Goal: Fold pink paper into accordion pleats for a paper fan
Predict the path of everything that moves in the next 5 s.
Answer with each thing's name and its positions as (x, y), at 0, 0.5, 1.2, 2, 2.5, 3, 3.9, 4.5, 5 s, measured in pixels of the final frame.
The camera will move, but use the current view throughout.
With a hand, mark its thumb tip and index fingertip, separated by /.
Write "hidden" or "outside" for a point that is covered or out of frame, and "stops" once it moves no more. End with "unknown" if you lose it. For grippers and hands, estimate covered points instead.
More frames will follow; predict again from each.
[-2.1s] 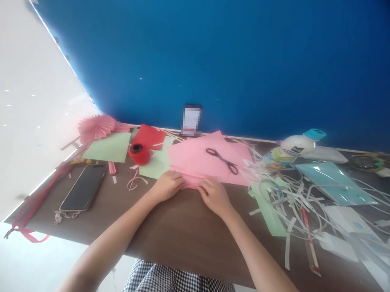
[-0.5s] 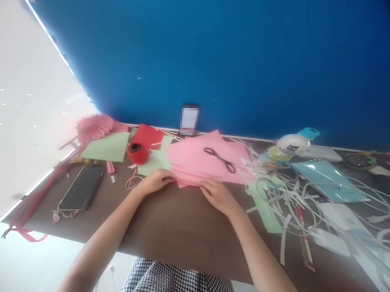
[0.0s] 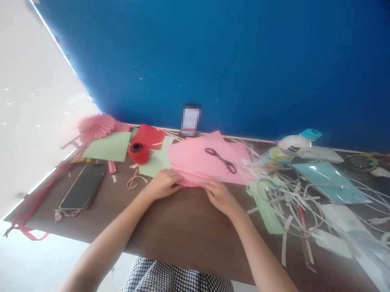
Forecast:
left hand: (180, 184)/(182, 182) (178, 182)/(178, 184) (178, 185)/(180, 187) (180, 185)/(182, 188) (180, 184)/(182, 188) (176, 177)/(176, 169) (189, 189)/(188, 181) (188, 187)/(186, 177) (190, 186)/(190, 181)
right hand: (206, 187)/(197, 186) (211, 186)/(204, 186) (199, 190)/(196, 186) (202, 187)/(197, 186) (201, 187)/(196, 187) (206, 185)/(201, 183) (198, 189)/(191, 187) stops

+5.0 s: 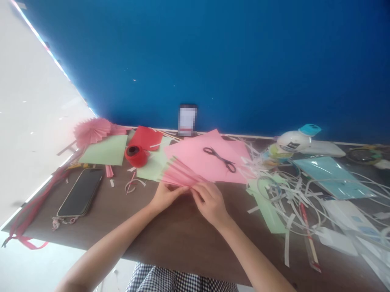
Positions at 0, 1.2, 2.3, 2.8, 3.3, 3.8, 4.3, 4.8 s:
pleated pink paper with green edges: (187, 178) (193, 198) (194, 203) (197, 203) (200, 197) (196, 187) (197, 186) (197, 183)
left hand: (188, 188)/(188, 183) (186, 184)/(186, 179) (192, 194)/(195, 186) (194, 199)/(197, 187) (194, 200)/(194, 195) (189, 195)/(191, 185) (189, 197)/(190, 184) (187, 198)/(190, 180)
right hand: (195, 190)/(191, 189) (194, 186)/(190, 177) (193, 186)/(192, 182) (194, 185)/(195, 182) (199, 182)/(199, 179) (193, 190)/(187, 184) stops

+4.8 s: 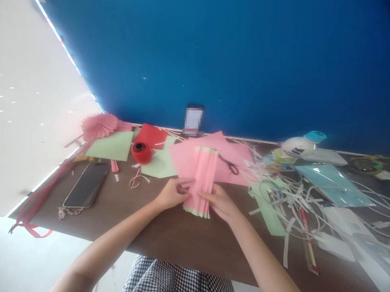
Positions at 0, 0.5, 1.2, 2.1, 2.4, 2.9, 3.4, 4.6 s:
pleated pink paper with green edges: (202, 182) (200, 178) (201, 177) (209, 180) (211, 181) (205, 187) (192, 197) (193, 194)
left hand: (191, 196)/(194, 179) (190, 195)/(191, 174) (194, 201)/(191, 174) (194, 203)/(197, 177) (194, 205)/(200, 179) (192, 188)/(196, 182) (182, 188)/(192, 184) (177, 184)/(178, 187)
right hand: (199, 191)/(194, 182) (196, 195)/(192, 185) (196, 194)/(191, 185) (199, 188)/(197, 180) (201, 185)/(199, 179) (203, 183)/(202, 175) (205, 186)/(201, 180) (206, 189)/(204, 194)

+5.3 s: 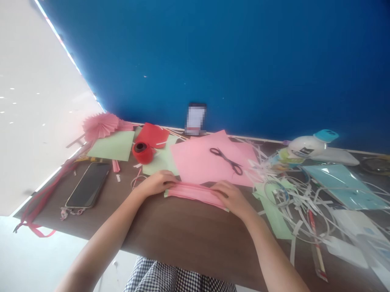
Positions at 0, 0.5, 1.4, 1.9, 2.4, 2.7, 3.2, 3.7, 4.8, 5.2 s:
pleated pink paper with green edges: (196, 194) (196, 193) (197, 193) (196, 193) (196, 192) (195, 193) (196, 193) (195, 193) (197, 186) (197, 181)
left hand: (175, 185)/(179, 185) (168, 181)/(177, 186) (176, 190)/(176, 190) (175, 185)/(178, 187) (166, 180)/(174, 186) (167, 182)/(177, 187) (170, 181)/(177, 186) (169, 184)/(177, 187) (178, 180)/(179, 175) (171, 170)/(170, 171)
right hand: (215, 190)/(210, 193) (218, 188)/(213, 192) (214, 191)/(214, 193) (215, 192)/(212, 195) (218, 191)/(216, 194) (216, 190)/(214, 191) (215, 189)/(212, 192) (214, 193)/(211, 194) (217, 186)/(217, 184) (222, 185)/(222, 184)

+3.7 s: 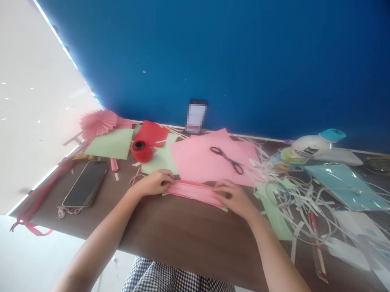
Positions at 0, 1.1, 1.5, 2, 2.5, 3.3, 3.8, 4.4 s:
pleated pink paper with green edges: (194, 192) (197, 185) (197, 181) (199, 182) (199, 185) (199, 188) (197, 190) (198, 197)
left hand: (169, 183)/(176, 186) (177, 179)/(178, 174) (171, 170)/(170, 170) (173, 173)/(174, 170) (173, 174)/(172, 175) (183, 183)/(181, 165) stops
right hand: (214, 193)/(211, 194) (218, 186)/(217, 184) (222, 185)/(223, 184) (229, 185)/(227, 184) (224, 184)/(222, 177) (205, 182)/(203, 184) (194, 181)/(191, 184) (193, 184)/(191, 185)

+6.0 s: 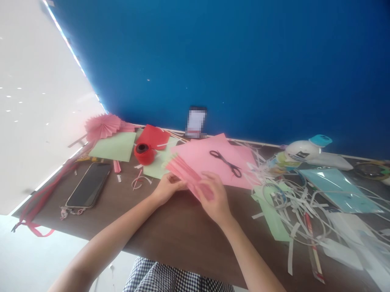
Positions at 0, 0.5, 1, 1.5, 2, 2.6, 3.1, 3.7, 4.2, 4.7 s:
pleated pink paper with green edges: (191, 179) (190, 180) (189, 181) (186, 182) (189, 183) (194, 191) (193, 190) (186, 175) (186, 177) (184, 178)
right hand: (197, 187)/(197, 181) (194, 187)/(194, 189) (194, 188)/(193, 184) (195, 188)/(191, 182) (195, 190)/(191, 187) (195, 186)/(191, 182) (193, 185)/(193, 182) (192, 190)/(192, 184) (196, 186)/(196, 181) (196, 188)/(195, 185)

